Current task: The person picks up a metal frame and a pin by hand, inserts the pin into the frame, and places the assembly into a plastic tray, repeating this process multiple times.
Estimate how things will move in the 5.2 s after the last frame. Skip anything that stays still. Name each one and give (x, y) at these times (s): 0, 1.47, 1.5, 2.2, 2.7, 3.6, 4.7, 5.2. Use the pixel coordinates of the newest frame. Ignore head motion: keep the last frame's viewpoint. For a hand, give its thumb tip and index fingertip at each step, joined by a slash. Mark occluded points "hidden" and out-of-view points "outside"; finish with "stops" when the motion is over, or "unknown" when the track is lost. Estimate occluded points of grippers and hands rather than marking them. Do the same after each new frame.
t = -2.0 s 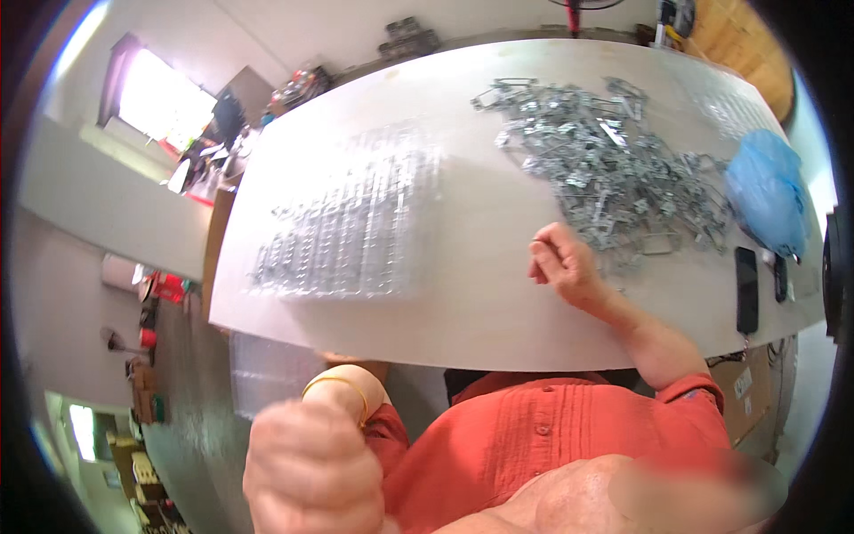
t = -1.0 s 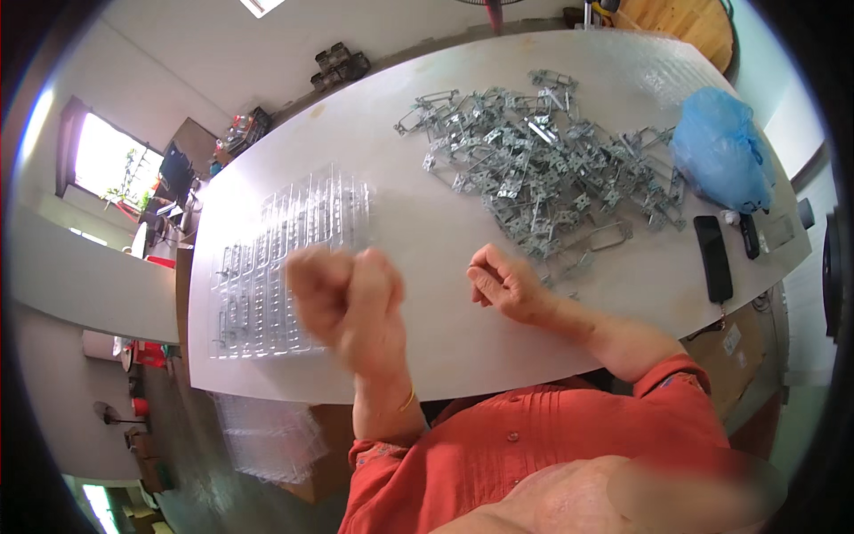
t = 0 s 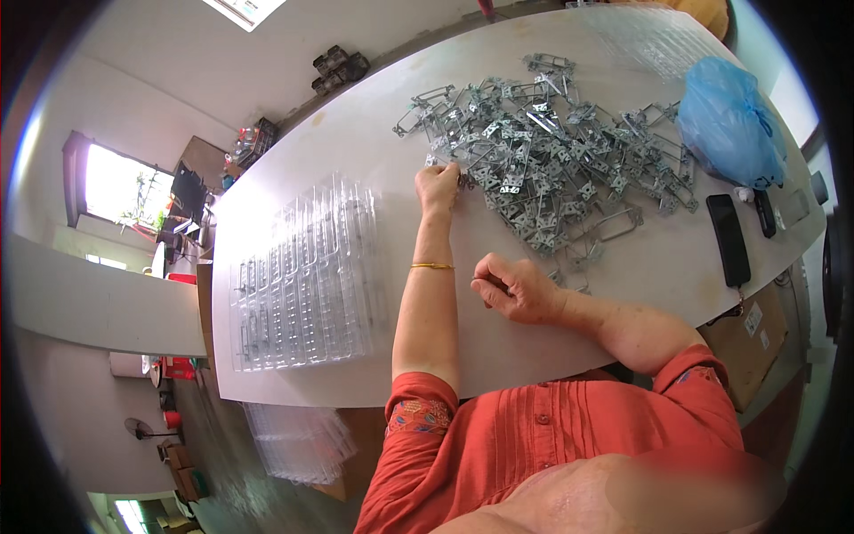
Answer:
metal wire frame with end plates: (448, 170) (518, 227) (518, 229) (517, 240) (522, 245) (522, 245) (518, 245) (516, 249)
left hand: (453, 163)/(455, 179) (456, 209)/(430, 217) (454, 208)/(425, 217) (445, 234)/(420, 241) (465, 237)/(438, 241) (469, 234)/(444, 236) (449, 227)/(427, 238) (444, 226)/(427, 238)
right hand: (478, 287)/(482, 278) (528, 200)/(523, 202) (527, 202)/(521, 204) (518, 212)/(515, 214) (520, 218)/(517, 220) (520, 215)/(518, 221) (517, 217)/(513, 220) (514, 222)/(511, 226)

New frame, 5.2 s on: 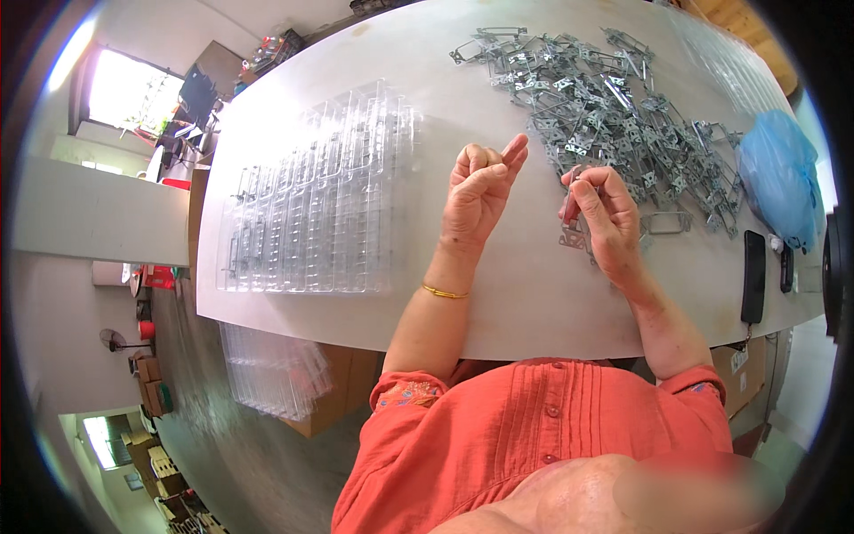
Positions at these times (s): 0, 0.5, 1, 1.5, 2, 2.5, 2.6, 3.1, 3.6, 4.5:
metal wire frame with end plates: (574, 214) (573, 214) (573, 213) (572, 214) (570, 214) (571, 215) (571, 215) (571, 215) (568, 213) (565, 198)
left hand: (501, 166)/(478, 175) (494, 165)/(476, 173) (485, 162)/(474, 168) (482, 162)/(472, 165) (483, 163)/(472, 168) (494, 170)/(477, 176) (497, 172)/(478, 178) (505, 170)/(488, 180) (498, 168)/(495, 175) (544, 164)/(568, 188)

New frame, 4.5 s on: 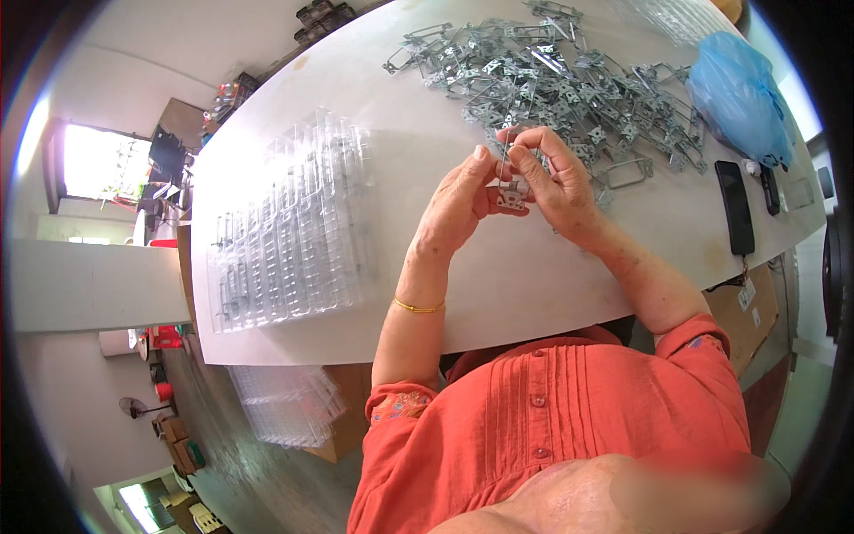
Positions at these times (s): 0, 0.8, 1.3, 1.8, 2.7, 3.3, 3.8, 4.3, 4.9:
metal wire frame with end plates: (510, 175) (477, 188) (484, 192) (480, 188) (505, 200) (470, 194) (472, 190) (486, 200) (484, 196)
left hand: (481, 148)/(512, 164) (461, 185)/(474, 211) (471, 188)/(483, 196) (476, 196)/(471, 196) (499, 217)/(508, 188) (455, 195)/(486, 173) (461, 200)/(478, 176) (475, 212)/(491, 188) (472, 203)/(496, 185)
right hand: (517, 153)/(515, 156) (517, 160)/(517, 154) (515, 163)/(510, 154) (512, 168)/(511, 156) (529, 147)/(527, 145) (510, 171)/(510, 168) (510, 174)/(508, 164) (511, 164)/(496, 178) (520, 154)/(520, 163)

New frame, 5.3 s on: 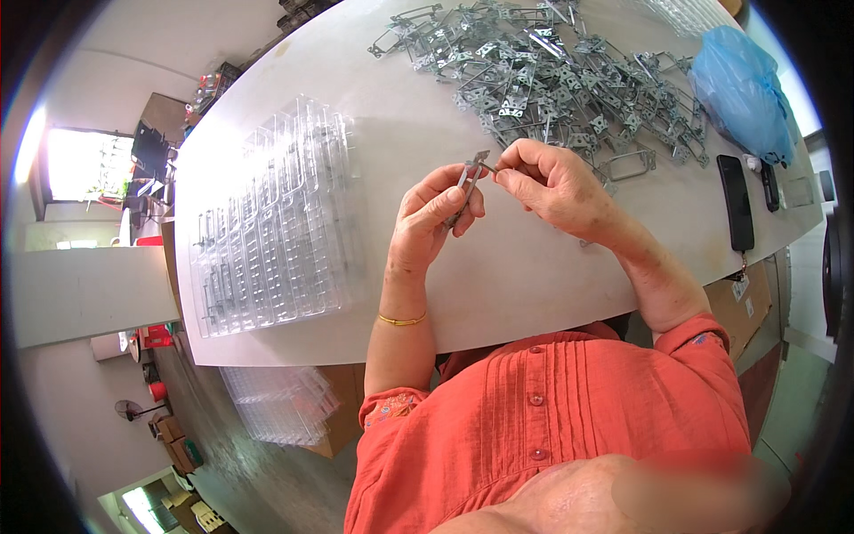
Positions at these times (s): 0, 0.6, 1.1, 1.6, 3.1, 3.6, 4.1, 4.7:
metal wire frame with end plates: (466, 187) (455, 183) (454, 178) (476, 181) (484, 176) (482, 182) (466, 169) (488, 191)
thin dark metal pin: (488, 168) (489, 166) (491, 162) (493, 157) (494, 150) (495, 150) (495, 149) hidden
left hand: (455, 185)/(479, 168) (461, 193)/(470, 160) (465, 201)/(447, 145) (454, 177)/(479, 185) (473, 190)/(484, 189) (473, 193)/(485, 196) (444, 177)/(463, 178) (471, 201)/(481, 207)
right hand: (504, 176)/(502, 180) (505, 174)/(506, 180) (504, 159)/(500, 167) (510, 165)/(511, 160) (506, 163)/(497, 159) (519, 136)/(517, 139) (505, 158)/(505, 161) (510, 154)/(504, 174)

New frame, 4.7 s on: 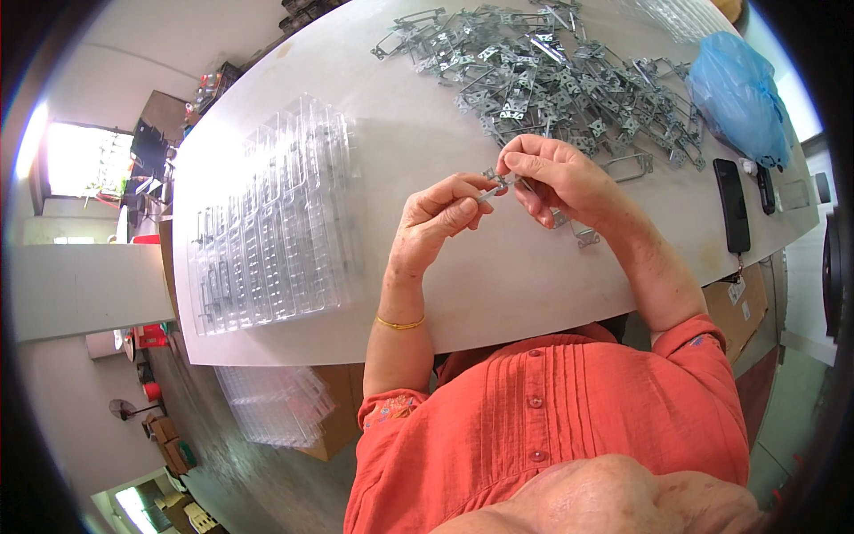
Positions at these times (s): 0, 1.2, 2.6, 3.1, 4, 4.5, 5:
metal wire frame with end plates: (490, 191) (460, 165) (475, 187) (431, 186) (226, 207) (235, 211) hidden
thin dark metal pin: hidden (499, 157) (497, 166) (502, 164) (496, 227) (493, 229) (463, 230)
left hand: (473, 200)/(482, 207) (455, 179)/(465, 172) (485, 200)/(476, 194) (436, 225)/(428, 223) (227, 221)/(226, 217) (234, 223)/(232, 221) (235, 239)/(227, 235)
right hand: (512, 155)/(505, 174) (511, 163)/(508, 176) (502, 171)/(502, 174) (508, 175)/(502, 175) (494, 229)/(495, 227) (496, 232)/(496, 226) (476, 237)/(473, 228)

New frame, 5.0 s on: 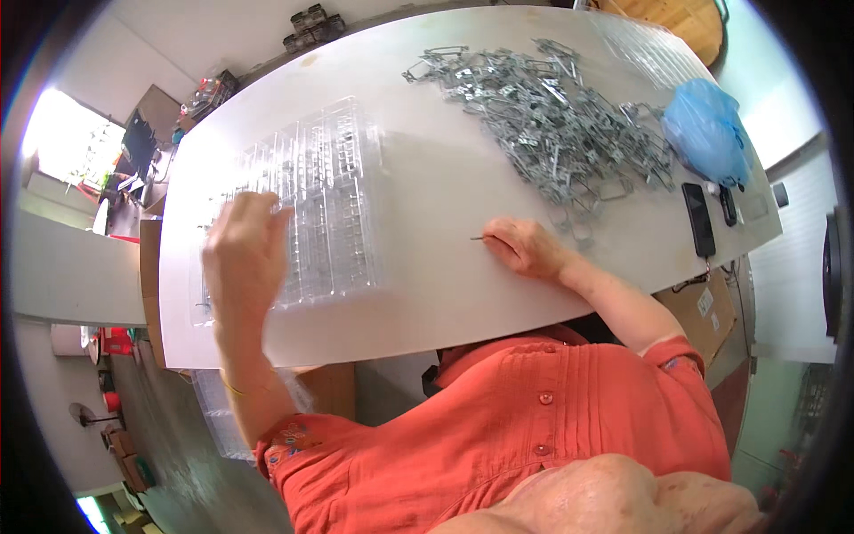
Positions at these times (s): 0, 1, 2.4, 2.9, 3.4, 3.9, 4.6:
metal wire frame with end plates: hidden (481, 108) (510, 184) (521, 200) (507, 189) (512, 188) (540, 220)
thin dark metal pin: (480, 238) (488, 277) (526, 173) (527, 185) (532, 177) (531, 183) hidden
left hand: (281, 211)/(273, 206) (504, 129)/(492, 115) (502, 178)/(521, 190) (527, 201)/(520, 197) (491, 177)/(520, 193) (504, 184)/(519, 197) (541, 219)/(543, 232)
right hand: (492, 244)/(490, 236) (500, 279)/(501, 274) (538, 183)/(538, 179) (538, 188)/(534, 183) (544, 185)/(540, 187) (540, 191)/(539, 189) (555, 180)/(555, 191)

